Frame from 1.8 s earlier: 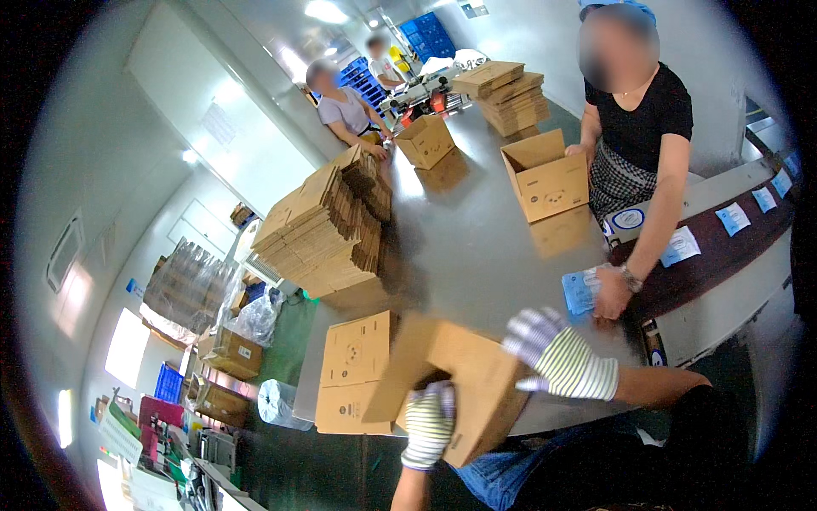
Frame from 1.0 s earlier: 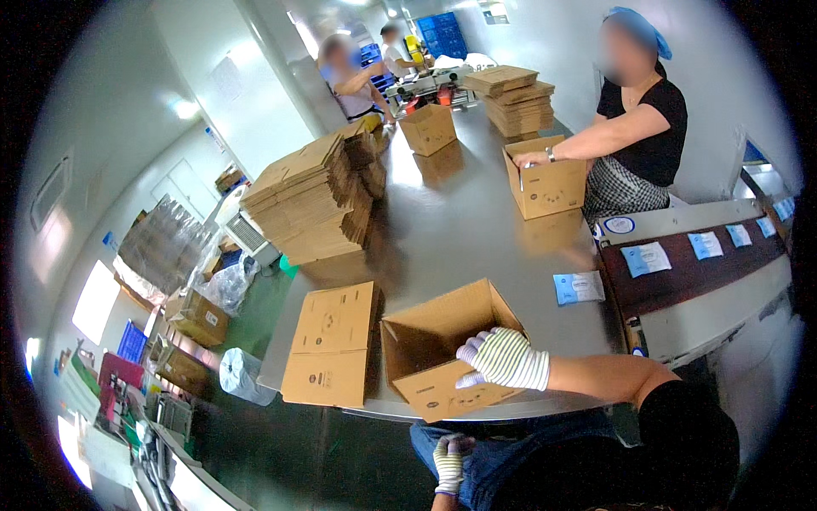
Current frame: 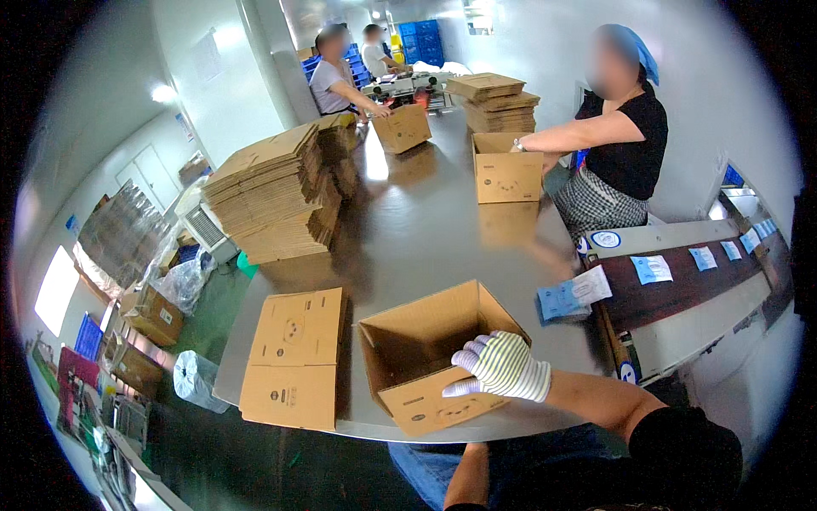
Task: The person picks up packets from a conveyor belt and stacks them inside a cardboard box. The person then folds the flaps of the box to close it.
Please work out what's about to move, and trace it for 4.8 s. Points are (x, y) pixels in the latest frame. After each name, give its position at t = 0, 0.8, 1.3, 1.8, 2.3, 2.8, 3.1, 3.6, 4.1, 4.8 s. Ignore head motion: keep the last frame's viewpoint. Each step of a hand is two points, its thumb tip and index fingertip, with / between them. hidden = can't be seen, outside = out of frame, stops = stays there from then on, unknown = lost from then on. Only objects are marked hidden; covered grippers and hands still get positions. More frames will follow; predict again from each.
brown cardboard box: (440, 358) (378, 393) (324, 376) (304, 352) (327, 399) (401, 353) (416, 343) (376, 341) (304, 327) (353, 273)
bunch of blue and white packets: (562, 300) (562, 300) (562, 300) (562, 300) (434, 361) (410, 359) (429, 379) (472, 357) stops
bunch of blue and white packets: hidden hidden hidden hidden (543, 291) (543, 291) (543, 291) (543, 291) (543, 291) (494, 245)
left hand: (480, 438)/(477, 429) (374, 475)/(344, 449) (374, 427)/(361, 391) (344, 415)/(341, 385) (368, 446)/(359, 413) (450, 411)/(453, 389) (472, 403)/(471, 385) (426, 393)/(424, 384) (371, 365)/(365, 372) (421, 338)/(414, 330)
right hand: (450, 395)/(463, 360) (404, 409)/(403, 376) (417, 290)/(407, 273) (469, 192)/(444, 179) (450, 361)/(437, 346) (433, 387)/(399, 348) (450, 374)/(439, 367) (494, 336)/(477, 302) (490, 165)/(483, 146) (516, 259)/(495, 219)

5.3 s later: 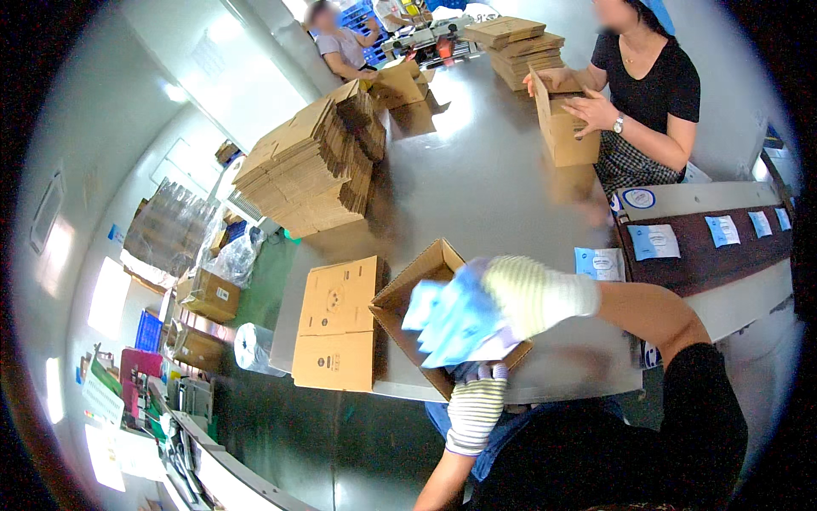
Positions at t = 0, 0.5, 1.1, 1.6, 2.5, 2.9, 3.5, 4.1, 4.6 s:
brown cardboard box: (440, 319) (453, 329) (437, 327) (353, 307) (434, 353) (425, 264) (467, 335) (472, 356) (472, 368)
bunch of blue and white packets: (460, 317) (451, 345) (435, 340) (477, 361) stops
bunch of blue and white packets: (600, 264) (600, 264) (600, 264) (600, 264) (585, 284) (556, 282) (453, 328) (460, 340) (461, 346)
left hand: (496, 382)/(494, 371) (512, 389)/(507, 380) (493, 384)/(489, 378) (421, 357)/(411, 349) (487, 401)/(480, 402) (478, 342)/(474, 331) (495, 400)/(493, 391) (502, 423)/(495, 419) (501, 433)/(492, 428)
right hand: (485, 349)/(466, 302) (458, 334)/(448, 325) (444, 334)/(428, 317) (495, 205)/(480, 163) (588, 297)/(593, 276) (562, 303)/(558, 267) (460, 324)/(451, 307) (473, 360)/(471, 355) (467, 371)/(468, 368)

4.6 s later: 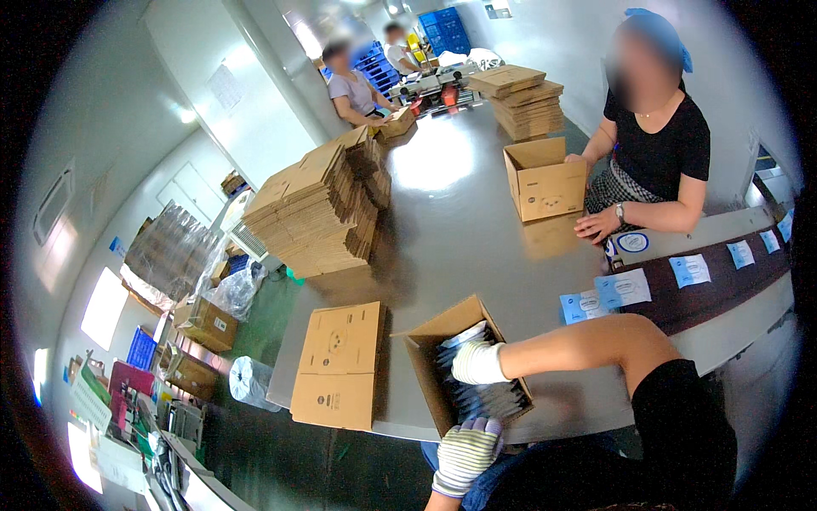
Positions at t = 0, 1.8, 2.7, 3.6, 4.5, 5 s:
brown cardboard box: (466, 367) (384, 144) stops
brown cardboard box: (338, 365) (338, 365) (438, 414) (467, 405) (484, 403) (421, 369)
left hand: (500, 434)/(491, 429) (333, 493)/(322, 485) (376, 496)/(369, 481) (389, 465)/(387, 461) (475, 420)/(469, 404) (393, 423)/(402, 410)
right hand: (466, 373)/(467, 370) (455, 432)/(442, 415) (500, 307)/(488, 297) (527, 353)/(524, 325) (496, 362)/(495, 334) (519, 360)/(515, 317)

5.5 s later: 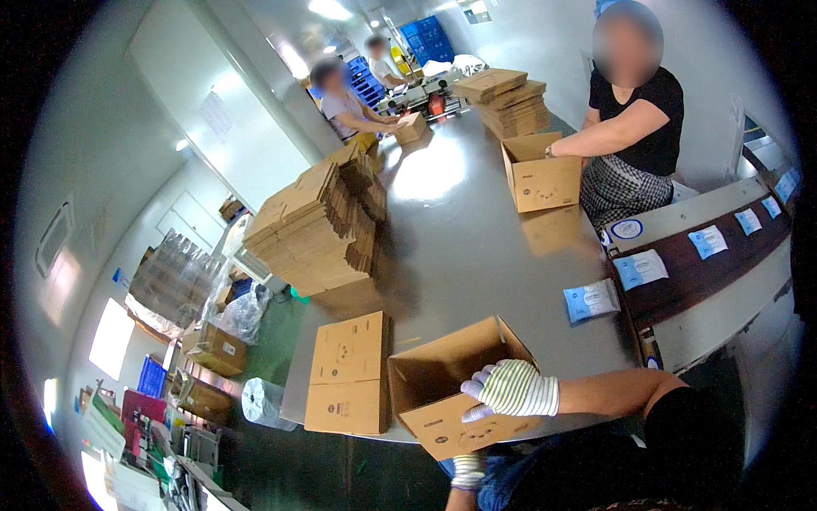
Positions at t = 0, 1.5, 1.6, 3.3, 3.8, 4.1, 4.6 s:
brown cardboard box: (462, 387) (470, 367) (467, 367) (466, 370) (466, 370) (469, 364) (461, 367)
left hand: (452, 430)/(459, 418) (497, 419)/(475, 430) (494, 420)/(474, 430) (483, 425)/(476, 433) (482, 420)/(479, 424) (509, 413)/(484, 419) (500, 416)/(481, 422)
right hand: (467, 419)/(474, 388) (488, 335)/(484, 340) (486, 335)/(483, 340) (488, 341)/(479, 341) (561, 351)/(557, 332) (604, 260)/(604, 250) (593, 273)/(583, 262)

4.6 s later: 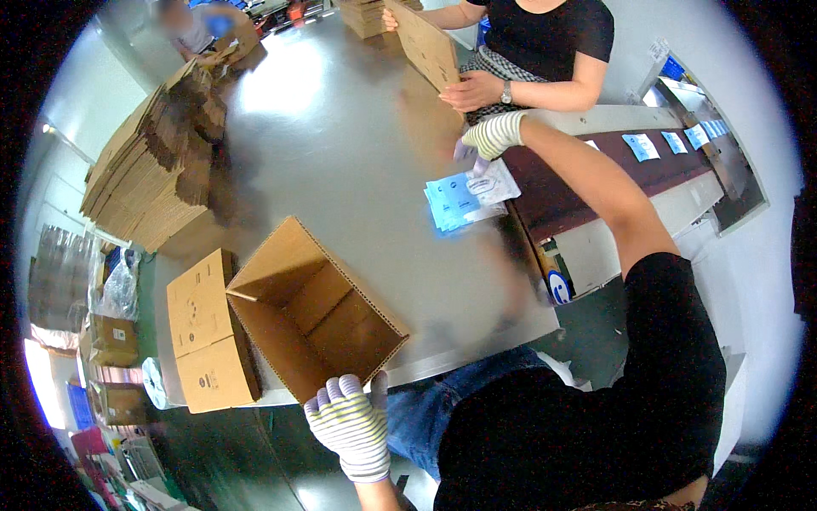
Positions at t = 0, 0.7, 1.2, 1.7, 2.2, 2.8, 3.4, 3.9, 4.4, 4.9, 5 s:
brown cardboard box: (315, 312) (310, 307) (330, 301) (348, 311) (309, 317) (322, 316) (311, 310) (311, 312) (311, 309) (338, 306) (341, 310)
bunch of blue and white packets: (465, 199) (469, 260) (373, 271) (376, 351) (373, 340) stops
bunch of blue and white packets: hidden (479, 202) (479, 202) (479, 202) (479, 202) (479, 202) (479, 202) (470, 195) (439, 292) (295, 322) (338, 331)
left hand: (378, 373)/(354, 388) (390, 372)/(362, 383) (403, 378)/(396, 376) (425, 386)/(422, 392) (392, 379)/(388, 380) (403, 383)/(405, 390) (384, 375)/(376, 384) (389, 367)/(375, 380) (391, 376)/(378, 378) (419, 376)/(414, 382) (420, 381)/(414, 387)
right hand: (478, 174)/(463, 161) (462, 278)/(449, 259) (402, 300)/(362, 294) (394, 342)/(394, 333) (419, 379)/(387, 355) (415, 369)/(408, 362) (451, 205)/(442, 157) (487, 176)/(473, 170) (464, 307)/(447, 265) (315, 305)/(288, 285) (361, 319)/(348, 304)

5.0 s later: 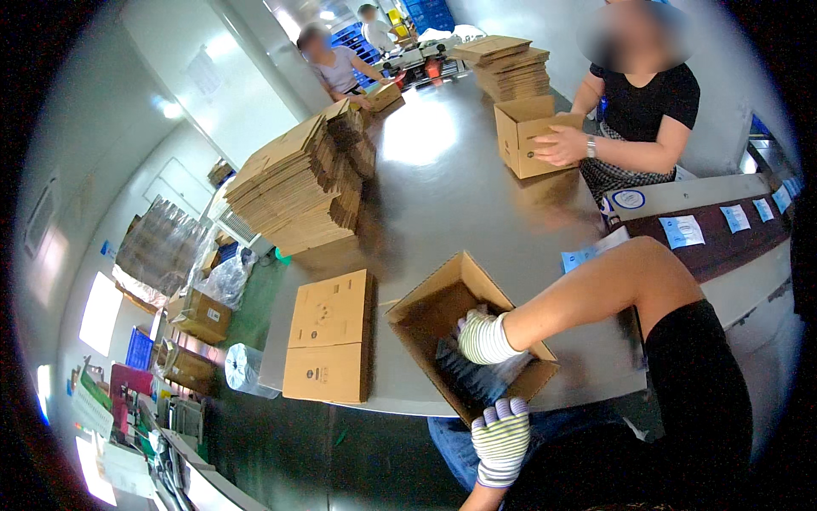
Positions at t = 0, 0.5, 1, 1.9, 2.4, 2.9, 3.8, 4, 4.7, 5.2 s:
brown cardboard box: (470, 339) (465, 332) (478, 326) (458, 332) (466, 333) (464, 335) (425, 164) (440, 86) stops
brown cardboard box: (328, 337) (328, 337) (328, 337) (328, 337) (328, 337) (328, 337) (328, 337) (328, 337) (328, 337) (322, 304)
bunch of blue and white packets: (460, 358) (470, 342) (470, 342) (470, 342) (470, 342) (470, 342) hidden hidden hidden hidden
bunch of blue and white packets: (581, 259) (581, 259) (581, 259) (560, 366) (575, 306) (442, 329) (425, 153) hidden hidden hidden
left hand: (518, 408)/(512, 411) (508, 394)/(495, 399) (504, 398)/(495, 401) (509, 401)/(500, 403) (510, 405)/(507, 402) (510, 403)/(507, 401) (426, 415)/(403, 405) (399, 404)/(377, 396) (368, 388)/(349, 373) (325, 391)/(323, 381)
right hand: (480, 352)/(472, 339) (567, 230)/(564, 202) (604, 232)/(605, 219) (568, 378)/(555, 340) (574, 317)/(570, 299) (457, 321)/(429, 298) (428, 238)/(421, 199) (468, 352)/(452, 316) (519, 378)/(515, 357) (513, 380)/(511, 360)

